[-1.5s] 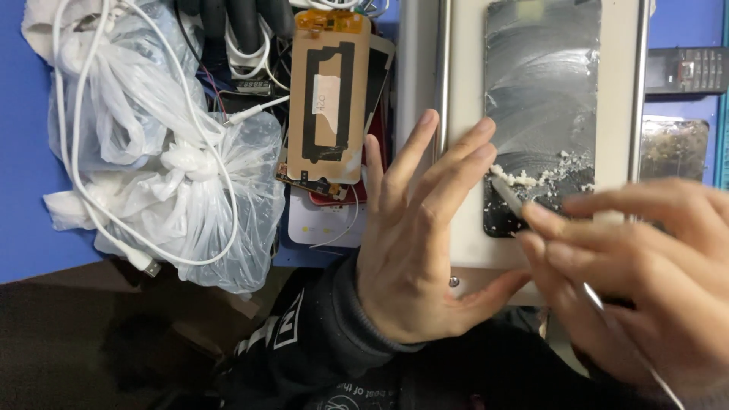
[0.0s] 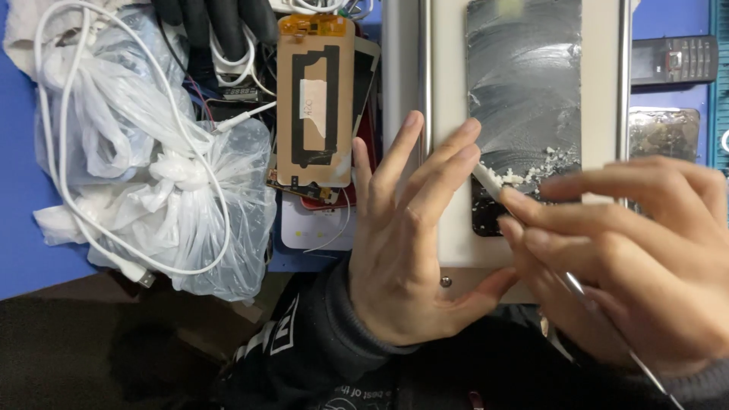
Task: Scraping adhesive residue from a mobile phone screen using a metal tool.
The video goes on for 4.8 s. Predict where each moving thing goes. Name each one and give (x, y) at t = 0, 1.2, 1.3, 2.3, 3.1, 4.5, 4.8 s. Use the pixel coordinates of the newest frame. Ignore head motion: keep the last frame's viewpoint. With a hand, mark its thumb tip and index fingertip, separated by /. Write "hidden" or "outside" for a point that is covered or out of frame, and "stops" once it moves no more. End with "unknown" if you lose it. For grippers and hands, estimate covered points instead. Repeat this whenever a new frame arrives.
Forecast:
metal scraper tool: (574, 282) (587, 294) (584, 283) (602, 302) (590, 279) (616, 284) (619, 322)
left hand: (527, 270)/(463, 157) (517, 263)/(461, 156) (520, 266)/(463, 154) (518, 268)/(460, 156) (518, 272)/(458, 162) (526, 264)/(468, 155) (529, 289)/(466, 177)
right hand: (519, 230)/(533, 229) (528, 259)/(551, 263) (521, 243)/(547, 241) (542, 262)/(562, 266) (531, 236)/(559, 234) (559, 234)/(572, 238) (589, 288)/(599, 275)

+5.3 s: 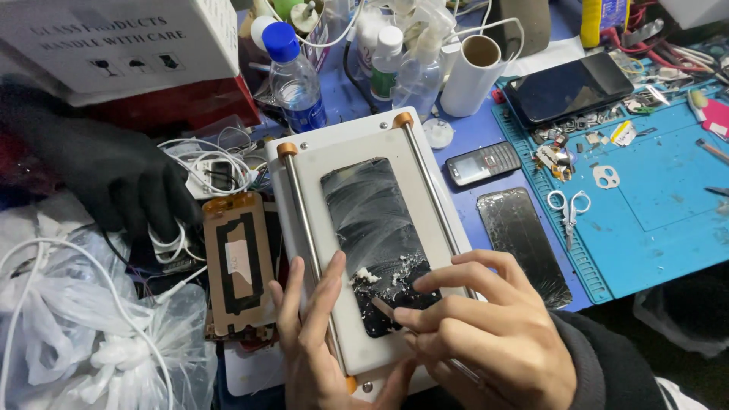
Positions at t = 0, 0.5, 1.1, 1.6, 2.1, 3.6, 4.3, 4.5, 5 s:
metal scraper tool: (456, 364) (431, 355) (406, 366) (406, 365) (395, 361) (399, 367) (386, 373) (391, 383) (409, 384)
left hand: (414, 352)/(333, 284) (391, 354)/(312, 285) (371, 358)/(292, 294) (375, 364)/(295, 299) (374, 360)/(295, 298) (372, 358)/(293, 299) (372, 357)/(297, 297) (372, 358)/(299, 298) (376, 364)/(300, 300)
right hand: (422, 352)/(420, 342) (394, 341)/(403, 337) (368, 337)/(374, 341) (368, 342)/(376, 347) (358, 330)/(367, 336) (366, 339)/(377, 345) (357, 342)/(363, 348) (355, 342)/(359, 349) (372, 353)/(382, 354)

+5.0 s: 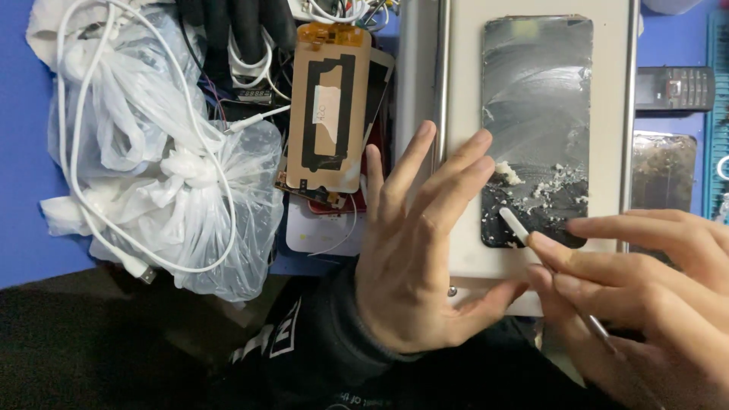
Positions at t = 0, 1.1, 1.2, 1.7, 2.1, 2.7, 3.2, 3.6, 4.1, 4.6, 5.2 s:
metal scraper tool: (592, 321) (626, 306) (637, 323) (634, 326) (613, 302) (629, 297) (629, 318) (643, 310) (637, 298) (631, 307) (636, 306)
left hand: (525, 280)/(479, 169) (523, 279)/(474, 169) (527, 280)/(481, 168) (525, 280)/(483, 170) (523, 278)/(484, 172) (530, 280)/(491, 176) (527, 280)/(497, 172) (527, 278)/(493, 169) (528, 279)/(489, 178) stops
right hand: (531, 266)/(563, 274) (557, 261)/(598, 266) (573, 297)/(562, 277) (555, 265)/(592, 274) (557, 257)/(587, 263) (568, 248)/(601, 257) (569, 268)/(602, 273) (573, 272)/(609, 276) (575, 248)/(599, 250) (568, 256)/(610, 268) (572, 261)/(605, 263)

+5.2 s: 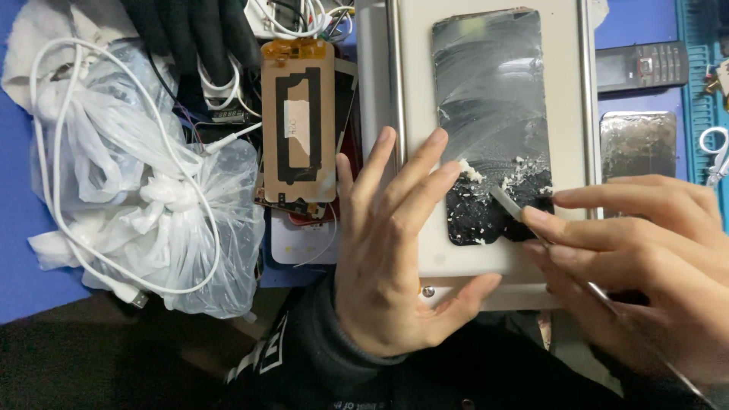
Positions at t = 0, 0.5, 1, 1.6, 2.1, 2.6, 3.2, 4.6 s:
metal scraper tool: (599, 294) (612, 291) (614, 285) (619, 289) (595, 299) (588, 290) (612, 296) (598, 292)
right hand: (538, 253)/(565, 253) (544, 251)/(584, 254) (544, 248)/(582, 247) (549, 258)/(584, 255) (536, 249)/(560, 258) (534, 234)/(565, 252) (539, 255)/(572, 265) (546, 255)/(577, 261)

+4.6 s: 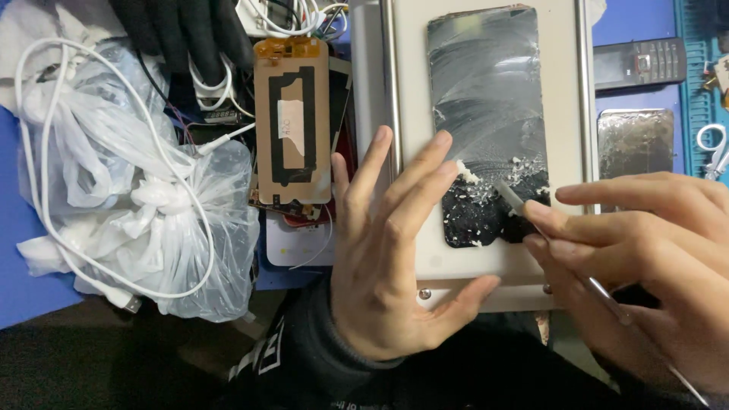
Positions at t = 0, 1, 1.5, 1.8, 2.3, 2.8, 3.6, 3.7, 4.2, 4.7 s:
metal scraper tool: (599, 292) (623, 309) (626, 305) (650, 311) (645, 304) (597, 276) (596, 285) (614, 312) (614, 311) (627, 309)
left hand: (498, 277)/(435, 180) (496, 279)/(446, 172) (495, 280)/(448, 179) (508, 284)/(458, 175) (509, 282)/(462, 179) (497, 269)/(446, 163) (494, 277)/(433, 180) (496, 279)/(439, 174) (494, 280)/(439, 174) (497, 279)/(444, 177)
right hand: (546, 254)/(577, 261) (572, 251)/(586, 241) (574, 262)/(590, 258) (586, 269)/(593, 247) (586, 268)/(604, 263) (539, 230)/(555, 235) (532, 243)/(553, 245) (538, 254)/(559, 257) (539, 252)/(573, 262) (559, 270)/(550, 259)

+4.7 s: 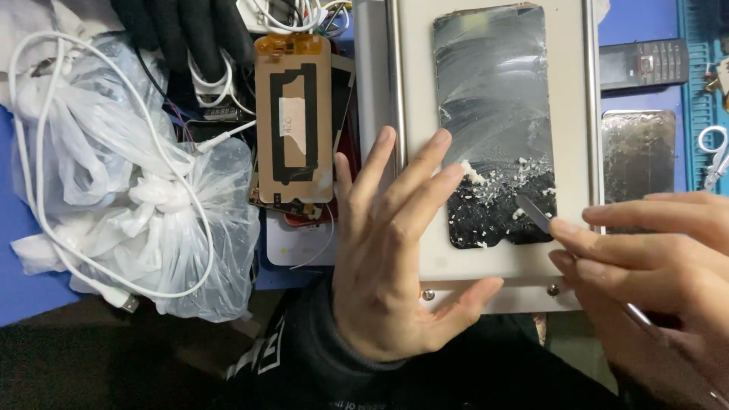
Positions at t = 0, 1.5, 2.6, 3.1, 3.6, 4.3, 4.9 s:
metal scraper tool: (629, 307) (626, 300) (629, 292) (626, 292) (630, 286) (624, 285) (641, 293)
right hand: (560, 269)/(551, 257) (553, 234)/(587, 251) (573, 255)/(598, 247) (568, 251)/(595, 250) (561, 234)/(591, 248) (563, 235)/(586, 241) (566, 229)/(598, 238)

